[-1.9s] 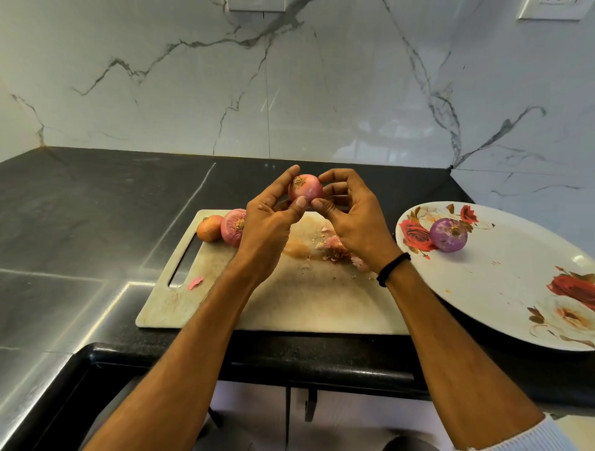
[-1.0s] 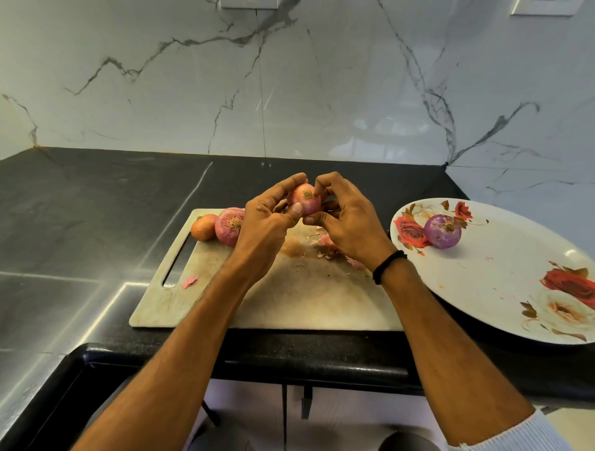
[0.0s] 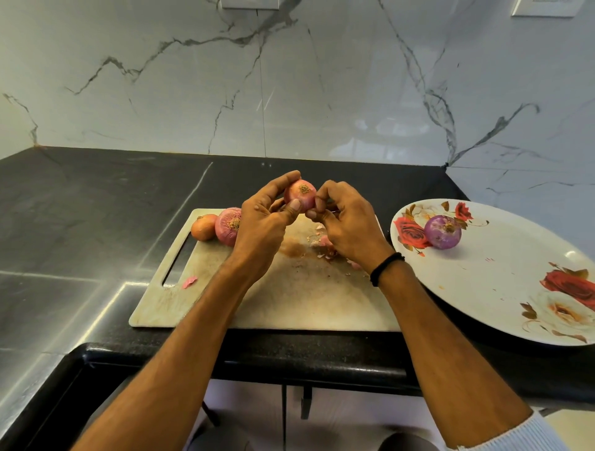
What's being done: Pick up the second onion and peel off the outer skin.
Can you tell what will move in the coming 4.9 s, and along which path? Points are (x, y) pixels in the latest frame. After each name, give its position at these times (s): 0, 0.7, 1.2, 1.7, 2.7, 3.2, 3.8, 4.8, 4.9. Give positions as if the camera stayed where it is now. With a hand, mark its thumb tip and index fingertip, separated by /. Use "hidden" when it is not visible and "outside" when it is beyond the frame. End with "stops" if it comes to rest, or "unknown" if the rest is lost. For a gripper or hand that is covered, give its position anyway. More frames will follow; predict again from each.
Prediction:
small pink onion: (301, 195) (305, 197) (308, 200) (300, 193) (304, 194) (308, 197) (305, 195) (321, 195) (322, 196)
left hand: (299, 202)/(294, 175) (303, 204)/(301, 176) (305, 205)/(304, 179) (295, 191)/(293, 173) (302, 194)/(295, 176) (307, 199)/(302, 178) (291, 184)/(303, 185) (306, 201)/(301, 193) (306, 204)/(302, 194)
right hand: (312, 210)/(318, 206) (320, 191)/(321, 185) (328, 189)/(323, 190) (335, 188)/(343, 185) (322, 189)/(322, 185) (328, 191)/(327, 186) (315, 207)/(314, 180) (324, 190)/(325, 179) (323, 188)/(328, 181)

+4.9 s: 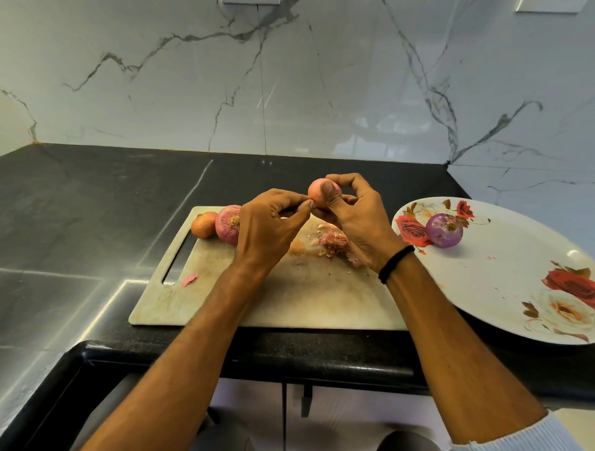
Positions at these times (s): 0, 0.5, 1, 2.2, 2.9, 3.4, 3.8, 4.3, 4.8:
small pink onion: (324, 193) (325, 197) (322, 202) (322, 204) (323, 205) (323, 202) (330, 198) (337, 195) (334, 198)
left hand: (307, 201)/(303, 192) (312, 211)/(302, 204) (308, 211)/(297, 215) (297, 202)/(295, 196) (286, 216)/(297, 208) (297, 205)/(300, 202) (300, 207)/(304, 204) (297, 218)/(296, 212) (311, 198)/(306, 186)
right hand: (324, 186)/(329, 178) (332, 173)/(331, 186) (327, 177)/(328, 191) (326, 182)/(318, 195) (327, 182)/(318, 194) (330, 178)/(320, 192) (338, 177)/(331, 188) (353, 170)/(333, 188) (343, 167)/(331, 188)

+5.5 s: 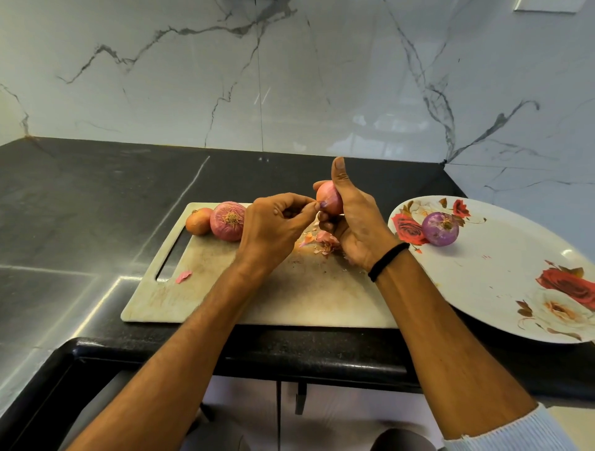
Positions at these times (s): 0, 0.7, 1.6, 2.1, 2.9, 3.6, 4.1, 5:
small pink onion: (331, 198) (323, 202) (331, 200) (330, 201) (298, 181) (301, 182) (303, 187) (306, 192)
left hand: (314, 203)/(312, 197) (315, 212)/(308, 212) (302, 205)/(313, 178) (324, 219)/(326, 180) (306, 196)/(291, 161) (310, 199)/(296, 164) (312, 193)/(298, 167) (309, 188)/(298, 169)
right hand: (340, 163)/(315, 189) (325, 169)/(307, 196) (343, 159)/(319, 207) (359, 162)/(324, 206) (315, 185)/(320, 175) (321, 179)/(320, 178) (325, 179)/(321, 181) (319, 179)/(317, 174)

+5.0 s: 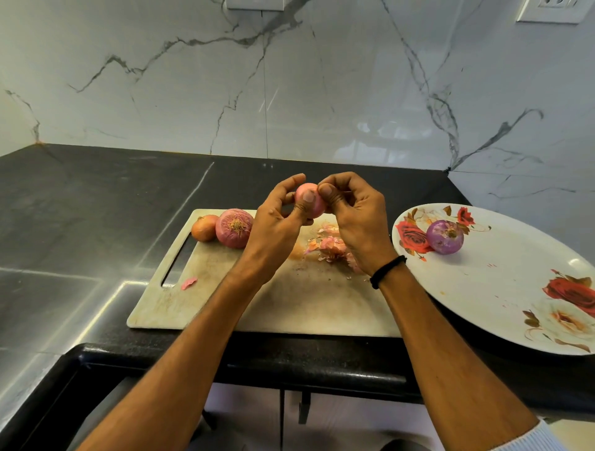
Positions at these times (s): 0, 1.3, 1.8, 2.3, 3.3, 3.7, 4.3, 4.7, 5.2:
small pink onion: (311, 200) (303, 201) (297, 199) (296, 196) (297, 198) (291, 194) (298, 199) stops
left hand: (313, 196)/(302, 177) (290, 183)/(300, 187) (287, 184)/(305, 199) (281, 182)/(301, 194) (291, 185)/(299, 189) (272, 178)/(294, 191) (280, 181)/(295, 190) (281, 183)/(297, 191) (287, 183)/(299, 191)
right hand: (323, 187)/(322, 182) (319, 193)/(317, 184) (324, 186)/(318, 181) (326, 195)/(324, 191) (317, 196)/(315, 189) (322, 191)/(322, 197) (304, 206)/(318, 181) (302, 215)/(313, 192) (305, 212)/(314, 191)

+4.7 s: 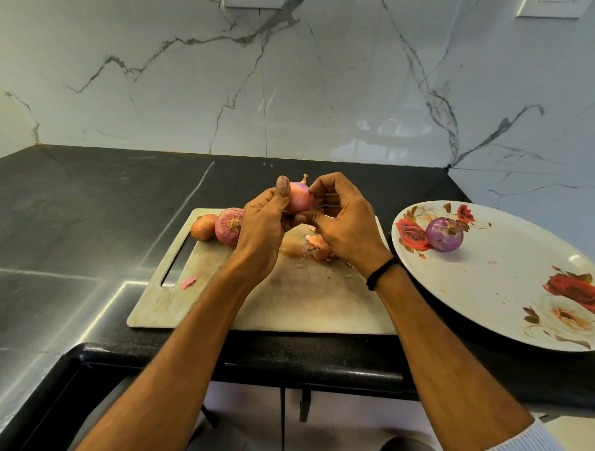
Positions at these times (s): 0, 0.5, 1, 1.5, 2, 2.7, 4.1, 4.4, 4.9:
left hand: (279, 181)/(296, 189) (286, 182)/(298, 190) (288, 185)/(296, 189) (294, 188)/(294, 184) (299, 193)/(294, 185) (305, 198)/(292, 185) (294, 190)/(283, 179) (300, 193)/(285, 179) (307, 198)/(290, 178)
right hand: (301, 213)/(312, 190) (304, 210)/(313, 189) (305, 209)/(314, 189) (297, 210)/(314, 184) (308, 207)/(316, 193) (309, 207)/(317, 193) (319, 195)/(320, 194) (322, 198)/(322, 189) (305, 206)/(317, 184)

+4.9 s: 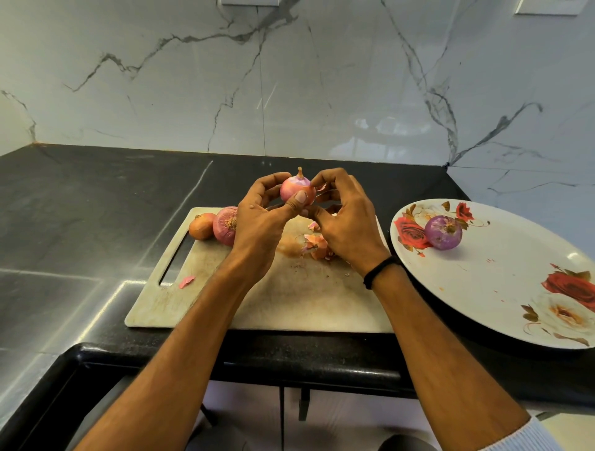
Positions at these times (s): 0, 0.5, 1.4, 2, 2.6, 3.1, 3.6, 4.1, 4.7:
small pink onion: (297, 192) (297, 192) (293, 188) (296, 191) (297, 178) (301, 155) stops
left hand: (305, 196)/(289, 177) (305, 196)/(287, 176) (300, 187)/(283, 177) (293, 189)/(290, 178) (292, 176)/(292, 162) (297, 150)/(294, 135) (299, 158)/(294, 141) stops
right hand: (303, 204)/(315, 183) (310, 204)/(315, 199) (317, 190)/(316, 191) (315, 188)/(318, 176) (329, 191)/(330, 185) (303, 179)/(329, 142) (296, 174)/(314, 155) stops

